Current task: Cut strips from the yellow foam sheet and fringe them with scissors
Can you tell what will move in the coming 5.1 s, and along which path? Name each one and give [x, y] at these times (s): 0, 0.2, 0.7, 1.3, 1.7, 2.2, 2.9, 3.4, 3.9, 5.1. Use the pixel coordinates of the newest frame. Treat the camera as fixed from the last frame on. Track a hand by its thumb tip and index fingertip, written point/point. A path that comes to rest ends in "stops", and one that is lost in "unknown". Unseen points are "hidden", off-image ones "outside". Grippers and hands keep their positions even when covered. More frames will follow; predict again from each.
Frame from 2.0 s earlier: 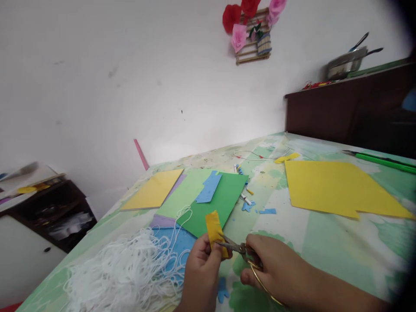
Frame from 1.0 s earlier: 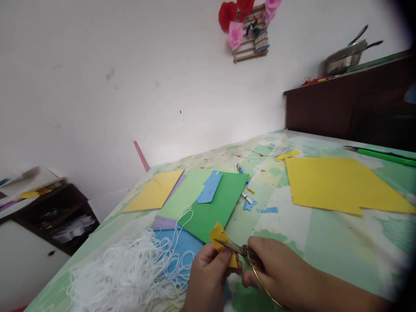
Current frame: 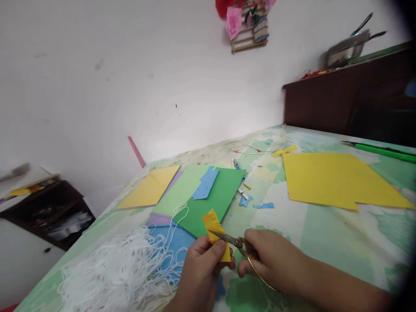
small yellow foam strip: [217, 235] [217, 235] [216, 235] [216, 236] [204, 232] [205, 232] [211, 238] [211, 238] [210, 237] [207, 236]
left hand: [225, 241]/[227, 248] [226, 242]/[227, 248] [225, 239]/[227, 241] [223, 237]/[225, 246] [210, 234]/[212, 234] [209, 233]/[212, 236] [216, 236]/[218, 239] [217, 239]/[219, 241] [215, 238]/[220, 241] [212, 237]/[217, 240]

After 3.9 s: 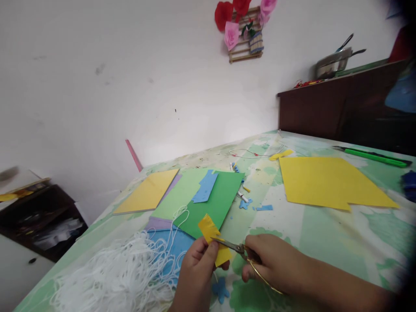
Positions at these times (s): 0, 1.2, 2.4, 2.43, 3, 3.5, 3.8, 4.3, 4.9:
small yellow foam strip: [214, 238] [211, 237] [215, 243] [215, 243] [211, 239] [211, 236] [211, 235] [206, 234] [212, 236]
left hand: [218, 239]/[223, 242] [216, 238]/[220, 241] [216, 243]/[218, 244] [216, 243]/[218, 244] [214, 241]/[217, 243] [214, 240]/[219, 245] [214, 240]/[218, 244] [209, 235]/[211, 238] [212, 234]/[211, 237]
right hand: [241, 277]/[251, 264] [243, 277]/[254, 261] [243, 282]/[256, 266] [243, 282]/[256, 266] [242, 279]/[254, 265] [241, 277]/[253, 268] [243, 274]/[252, 267] [246, 275]/[255, 263] [243, 266]/[255, 258]

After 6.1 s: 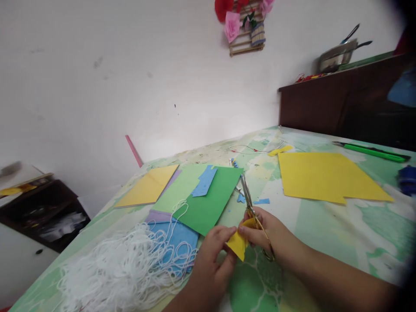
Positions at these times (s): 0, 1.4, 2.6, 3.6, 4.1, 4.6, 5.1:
gold-handled scissors: [252, 212] [244, 240] [243, 244] stops
small yellow foam strip: [239, 241] [210, 240] [213, 241] [216, 243] stops
left hand: [232, 251]/[238, 234] [214, 224]/[217, 233] [218, 230]/[218, 240] [220, 234]/[222, 241] [217, 233]/[222, 244] stops
right hand: [239, 229]/[245, 226] [242, 255]/[255, 251] [242, 264]/[253, 255] [242, 266]/[254, 257] stops

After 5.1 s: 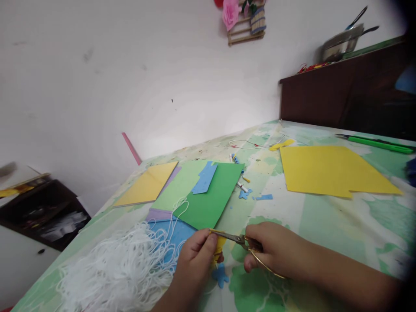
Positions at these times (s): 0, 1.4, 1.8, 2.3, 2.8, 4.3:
small yellow foam strip: [219, 244] [216, 243] [216, 243] [219, 244] [219, 245] [212, 239]
left hand: [218, 233]/[223, 245] [215, 230]/[222, 245] [215, 230]/[222, 245] [220, 235]/[227, 249] [219, 235]/[225, 250] [213, 227]/[213, 230]

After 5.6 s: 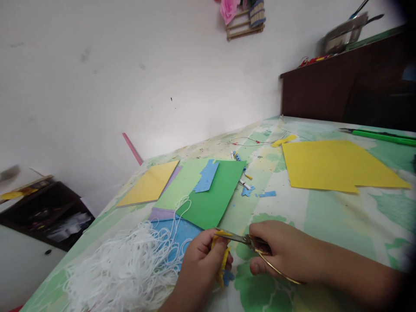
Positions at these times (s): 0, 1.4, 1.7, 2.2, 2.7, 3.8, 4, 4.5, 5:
small yellow foam strip: [224, 252] [224, 254] [218, 242] [212, 234] [223, 242] [225, 242] [223, 242] [226, 245] [224, 247]
left hand: [229, 234]/[231, 241] [228, 236]/[231, 243] [216, 228]/[223, 233] [211, 225]/[210, 222] [224, 232]/[225, 233] [226, 234]/[229, 240] [224, 233]/[226, 239] [226, 236]/[226, 248] [224, 234]/[225, 244]
right hand: [251, 270]/[262, 254] [252, 271]/[263, 252] [252, 261]/[264, 246] [253, 263]/[265, 250] [254, 265]/[266, 251] [255, 270]/[266, 254] [255, 270]/[266, 254] [256, 273]/[267, 256] [253, 269]/[266, 254]

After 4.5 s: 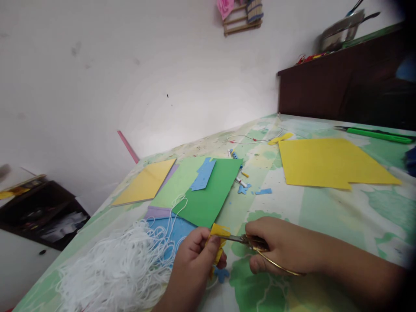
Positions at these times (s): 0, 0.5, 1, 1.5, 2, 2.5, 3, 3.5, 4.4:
small yellow foam strip: [220, 243] [218, 245] [217, 244] [217, 245] [212, 237] [213, 239] [209, 238] [216, 239] [217, 240]
left hand: [221, 233]/[221, 245] [219, 232]/[219, 242] [218, 231]/[219, 241] [217, 231]/[219, 239] [211, 227]/[215, 231] [213, 229]/[215, 235] [214, 230]/[215, 232] [222, 235]/[225, 238] [222, 237]/[226, 241]

